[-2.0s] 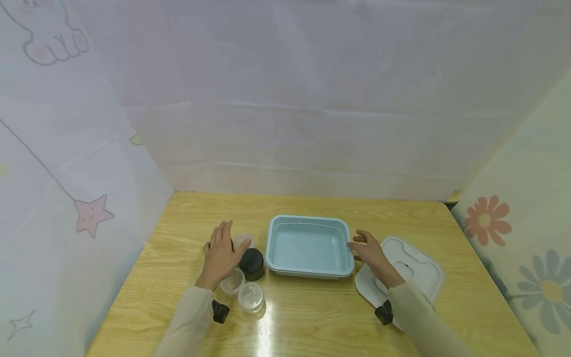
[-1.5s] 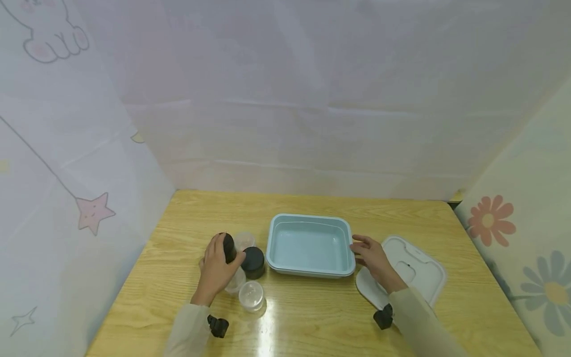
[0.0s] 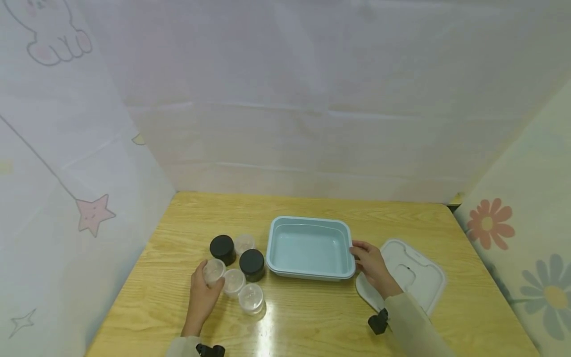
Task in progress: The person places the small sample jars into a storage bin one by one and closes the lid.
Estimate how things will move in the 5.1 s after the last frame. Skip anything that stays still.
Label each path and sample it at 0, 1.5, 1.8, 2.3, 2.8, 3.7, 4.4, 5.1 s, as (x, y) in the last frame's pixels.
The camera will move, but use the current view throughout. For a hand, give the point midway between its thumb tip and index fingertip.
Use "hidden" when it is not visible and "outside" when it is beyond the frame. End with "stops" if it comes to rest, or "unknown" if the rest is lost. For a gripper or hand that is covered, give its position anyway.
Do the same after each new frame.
small clear plastic jar: (214, 272) (211, 271) (209, 269) (208, 266) (212, 261) (241, 247) (267, 235) (303, 232)
left hand: (219, 271) (214, 271) (213, 270) (213, 266) (219, 262) (246, 245) (274, 235) (311, 231)

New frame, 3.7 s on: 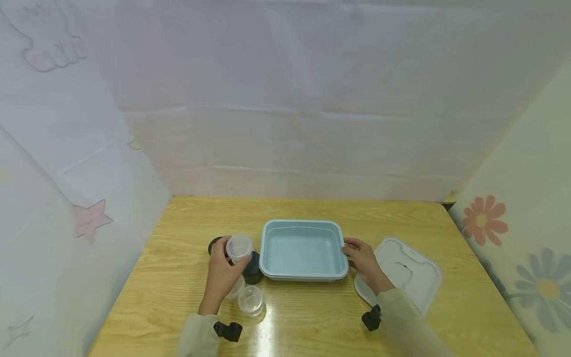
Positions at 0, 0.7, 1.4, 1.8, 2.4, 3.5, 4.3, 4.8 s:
small clear plastic jar: (239, 249) (265, 237) (301, 233) (311, 234) (320, 238) (322, 243) stops
left hand: (244, 247) (271, 237) (308, 232) (318, 233) (328, 238) (328, 240) (312, 235) (299, 234)

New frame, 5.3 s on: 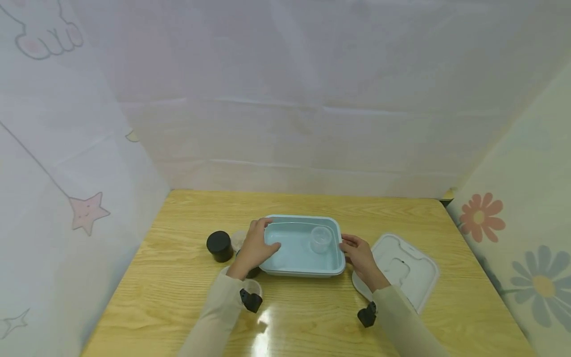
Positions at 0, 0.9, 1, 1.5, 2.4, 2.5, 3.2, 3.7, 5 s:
small clear plastic jar: (230, 280) (230, 280) (230, 280) (230, 280) (230, 278) (229, 278) (221, 268) (221, 257) (260, 234)
left hand: (283, 232) (242, 251) (241, 252) (235, 268) (237, 277) (236, 276) (229, 267) (229, 256) (269, 233)

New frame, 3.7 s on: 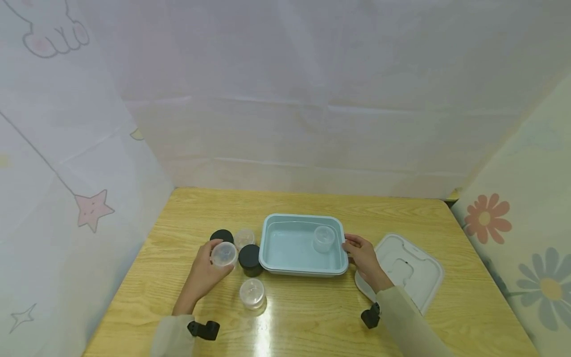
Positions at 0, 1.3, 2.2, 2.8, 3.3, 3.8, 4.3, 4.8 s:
small clear plastic jar: (224, 256) (262, 233) (302, 244) (317, 249) (325, 254) stops
left hand: (231, 255) (272, 232) (309, 242) (324, 251) (329, 257) (333, 257) (335, 258) (327, 252)

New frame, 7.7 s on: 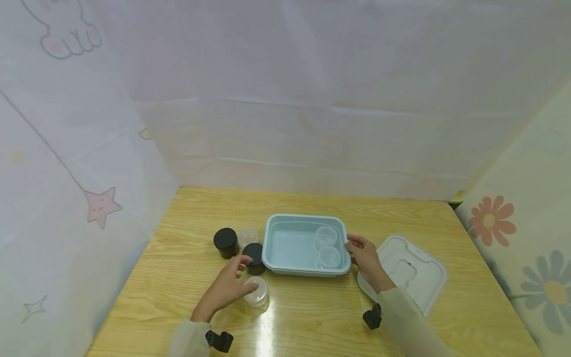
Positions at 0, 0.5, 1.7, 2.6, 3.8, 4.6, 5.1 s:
small clear plastic jar: (256, 293) (256, 293) (256, 289) (252, 277) (271, 246) (289, 235) (300, 233)
left hand: (260, 273) (263, 286) (265, 290) (263, 278) (283, 245) (301, 234) (309, 231)

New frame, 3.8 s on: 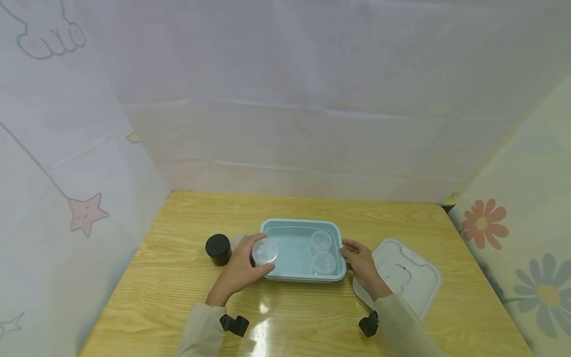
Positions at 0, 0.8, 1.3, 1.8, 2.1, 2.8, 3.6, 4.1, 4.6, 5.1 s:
small clear plastic jar: (265, 253) (284, 241) (295, 238) (298, 239) stops
left hand: (277, 251) (295, 240) (304, 236) (308, 238) (309, 238) (308, 237) (293, 231) (283, 235) (267, 243) (261, 253)

